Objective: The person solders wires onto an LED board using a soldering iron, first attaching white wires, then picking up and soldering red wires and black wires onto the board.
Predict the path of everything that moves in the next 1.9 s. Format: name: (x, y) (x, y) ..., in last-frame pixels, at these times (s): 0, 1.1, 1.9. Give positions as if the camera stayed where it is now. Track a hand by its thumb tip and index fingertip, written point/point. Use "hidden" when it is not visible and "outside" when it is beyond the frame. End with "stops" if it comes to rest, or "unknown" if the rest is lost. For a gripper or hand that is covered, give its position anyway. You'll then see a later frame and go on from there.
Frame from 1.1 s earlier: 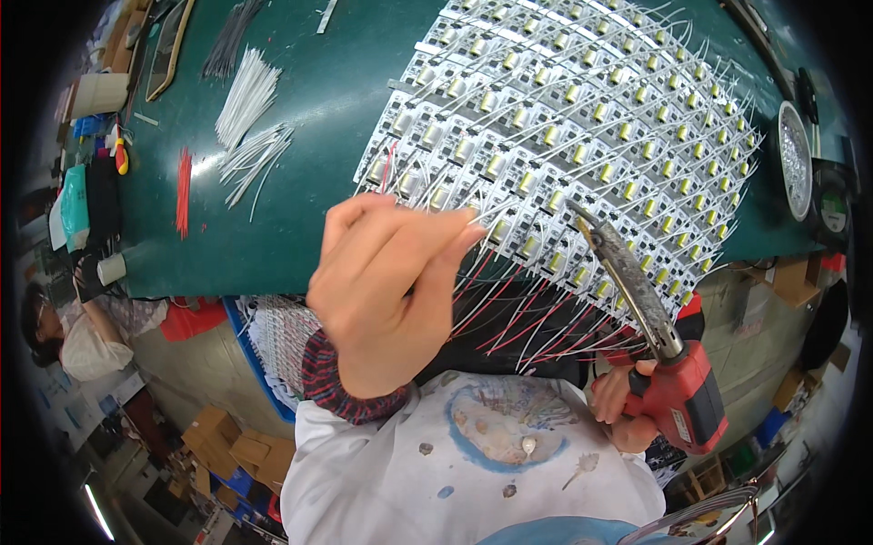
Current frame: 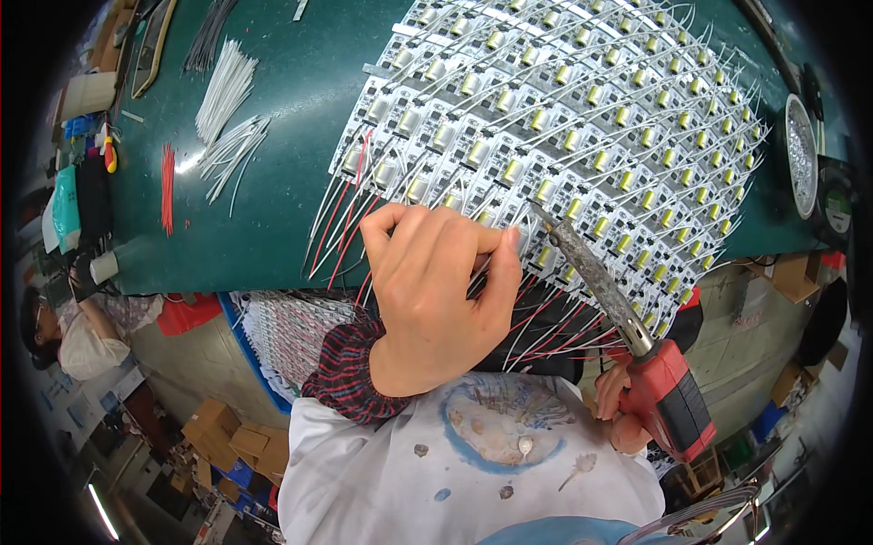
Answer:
red soldering iron: (641, 346) (648, 342) (670, 356)
white wire: (518, 221) (513, 221) (543, 246)
left hand: (497, 237)/(488, 256) (497, 237)/(485, 256) (524, 254)/(526, 262)
right hand: (609, 431)/(610, 411) (609, 434)/(608, 412) (628, 410)/(612, 411)

